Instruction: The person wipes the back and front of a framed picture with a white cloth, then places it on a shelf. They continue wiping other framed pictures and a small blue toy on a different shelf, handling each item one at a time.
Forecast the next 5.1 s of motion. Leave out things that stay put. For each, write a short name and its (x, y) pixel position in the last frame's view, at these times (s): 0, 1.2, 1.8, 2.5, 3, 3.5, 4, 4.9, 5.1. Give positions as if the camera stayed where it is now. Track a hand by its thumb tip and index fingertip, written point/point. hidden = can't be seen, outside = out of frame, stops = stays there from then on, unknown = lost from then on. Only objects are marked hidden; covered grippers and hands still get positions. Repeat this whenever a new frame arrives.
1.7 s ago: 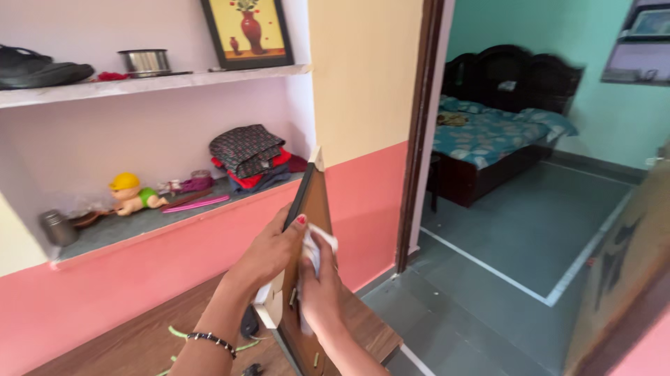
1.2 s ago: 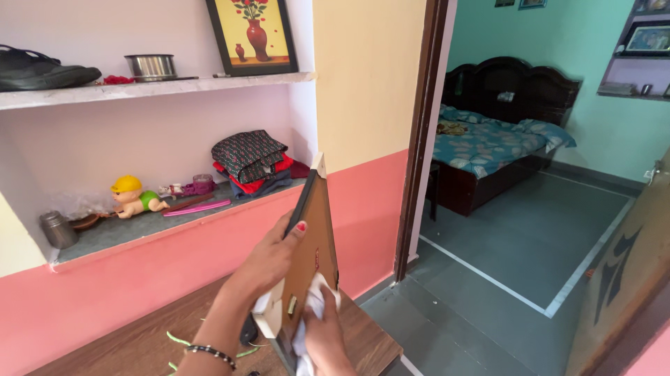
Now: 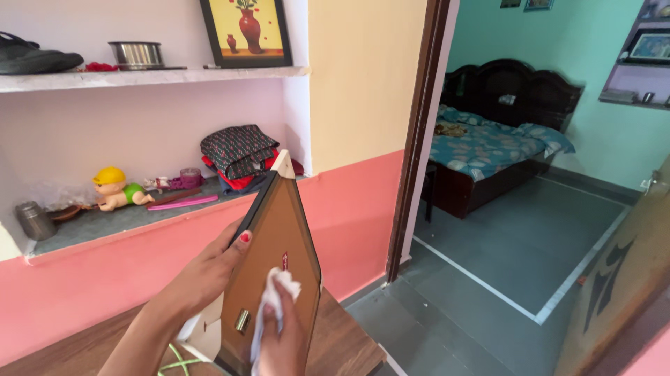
black-framed deity picture: (267, 282) (279, 273) (279, 278) (279, 278) (291, 271) (287, 259) (277, 264) (278, 274) (267, 273)
white cloth: (275, 298) (285, 206) (282, 214) (298, 193) (305, 228) (274, 233) (310, 276) (271, 232) (309, 286)
left hand: (246, 234)/(253, 222) (257, 284)/(262, 232) (244, 278)/(253, 244) (228, 291)/(228, 255) (292, 216)/(280, 180) (270, 187)/(256, 179) (271, 191)/(259, 183) (267, 187)/(257, 174) (264, 186)/(252, 175)
right hand: (269, 306)/(276, 275) (256, 222)/(240, 208) (250, 233)/(233, 216) (318, 149)/(307, 153) (324, 199)/(324, 193) (270, 258)/(277, 223) (299, 281)/(305, 259) (259, 269)/(273, 233) (305, 285)/(323, 264)

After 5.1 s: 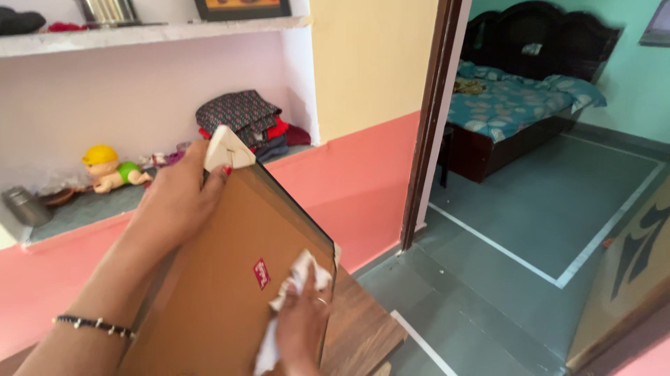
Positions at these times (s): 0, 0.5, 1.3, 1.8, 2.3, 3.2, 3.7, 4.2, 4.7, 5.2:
black-framed deity picture: (232, 280) (219, 297) (217, 302) (198, 319) (210, 360) (249, 319) (262, 290) (287, 287) (289, 301) (296, 288)
white cloth: (298, 284) (250, 200) (333, 321) (266, 360) (194, 294) (261, 224) (285, 207) (399, 272) (253, 229) (394, 257)
left hand: (224, 164)/(211, 149) (206, 173)/(191, 156) (193, 190)/(171, 183) (160, 196)/(138, 171) (137, 245)/(124, 219) (191, 234)/(185, 173) (198, 225)/(187, 163) (201, 232)/(188, 168) (200, 234)/(206, 165) (210, 231)/(204, 168)
right hand: (293, 283)/(316, 257) (242, 209)/(248, 175) (325, 332)/(336, 298) outside/(265, 339) (180, 325)/(191, 253) (292, 238)/(293, 204) (279, 190)/(277, 175) (411, 232)/(422, 222) (255, 191)/(268, 189) (401, 224)/(392, 218)

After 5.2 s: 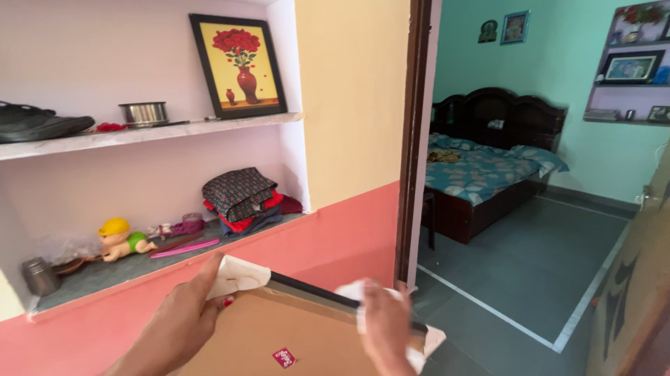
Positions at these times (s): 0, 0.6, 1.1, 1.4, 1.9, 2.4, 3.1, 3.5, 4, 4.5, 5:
black-framed deity picture: (291, 343) (276, 353) (292, 335) (303, 328) (244, 327) (266, 325) (270, 301) (259, 313) (275, 307) (260, 330) (256, 307)
white cloth: (366, 308) (382, 337) (323, 303) (340, 302) (288, 347) (249, 341) (240, 314) (301, 372) (266, 269) outside (264, 331)
left hand: (221, 301)/(215, 250) (193, 313)/(190, 260) (232, 287)/(235, 249) (222, 245)/(233, 242) (209, 275)/(209, 284) (215, 284)/(215, 296) (233, 275)/(222, 271) (225, 299)/(211, 292) (250, 271)/(251, 284) (225, 318)/(224, 296) (225, 301)/(221, 277)
right hand: (369, 281)/(363, 277) (390, 302)/(388, 306) (298, 306)/(329, 269) (318, 294)/(342, 282) (267, 350)/(289, 328) (253, 339)/(241, 319) (233, 315)/(223, 300) (296, 340)/(296, 336) (253, 285)/(260, 257) outside/(311, 358) (245, 352)/(259, 319)

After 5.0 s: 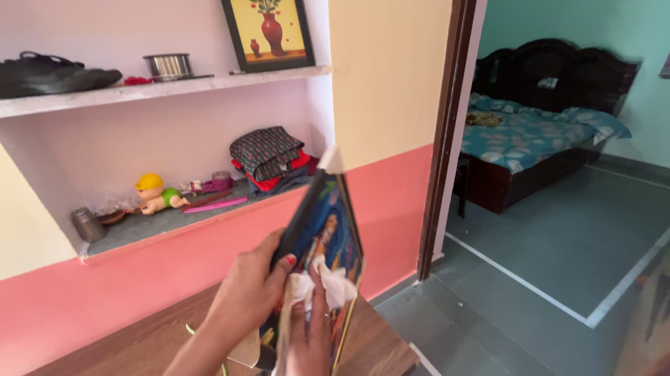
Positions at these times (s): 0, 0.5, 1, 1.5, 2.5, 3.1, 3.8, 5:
black-framed deity picture: (316, 266) (298, 276) (300, 276) (304, 265) (293, 277) (287, 284) (281, 275) (307, 269)
white cloth: (319, 290) (283, 326) (319, 349) (305, 294) (280, 356) (289, 352) (263, 312) (310, 244)
left hand: (288, 257)/(282, 234) (258, 270)/(250, 243) (261, 264)/(254, 243) (274, 241)/(261, 233) (256, 247)/(246, 240) (252, 264)/(247, 246) (224, 270)/(220, 242) (279, 226)/(250, 196)
right hand: (301, 308)/(314, 278) (264, 339)/(276, 308) (317, 335)/(329, 331) (304, 282)/(305, 263) (285, 341)/(286, 334) (268, 347)/(271, 324) (281, 298)/(291, 271) (324, 202)/(311, 208)

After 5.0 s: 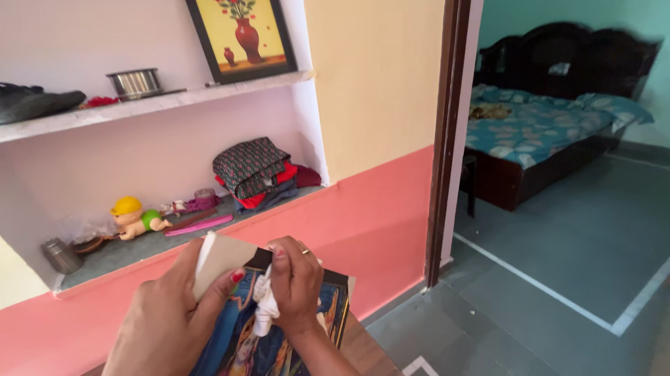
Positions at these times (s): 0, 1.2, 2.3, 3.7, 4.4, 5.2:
black-framed deity picture: (267, 329) (257, 326) outside outside (234, 375) (274, 373)
white cloth: (267, 301) (270, 290) (319, 361) (278, 358) (313, 330) (309, 344)
left hand: (229, 278)/(198, 239) (225, 251)/(205, 243) (186, 281)/(169, 265) (217, 329)/(214, 265) (249, 343)/(237, 317) outside
right hand: (282, 246)/(271, 251) (250, 301)/(261, 268) (306, 350)/(317, 328) (246, 348)/(265, 295) (279, 338)/(276, 299) (286, 350)/(285, 318)

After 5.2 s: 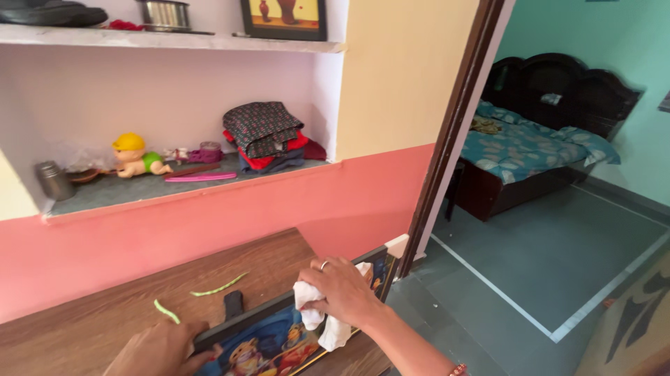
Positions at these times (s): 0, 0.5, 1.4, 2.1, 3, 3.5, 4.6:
black-framed deity picture: (288, 329) (283, 332) (284, 320) (300, 316) (285, 338) (327, 319) (347, 311)
white cloth: (325, 308) (244, 345) (309, 320) (235, 375) (399, 266) outside (414, 288)
left hand: (214, 356)/(205, 331) (211, 351)/(193, 333) (217, 348)/(212, 311) (239, 310)/(237, 293) (260, 317)/(257, 295) (339, 290)/(339, 270) (351, 280)/(348, 264)
right hand: (303, 310)/(304, 282) (269, 322)/(252, 301) (322, 293)/(293, 270) (243, 353)/(272, 321) (405, 278)/(422, 259) (347, 355)/(352, 331) (395, 301)/(413, 276)

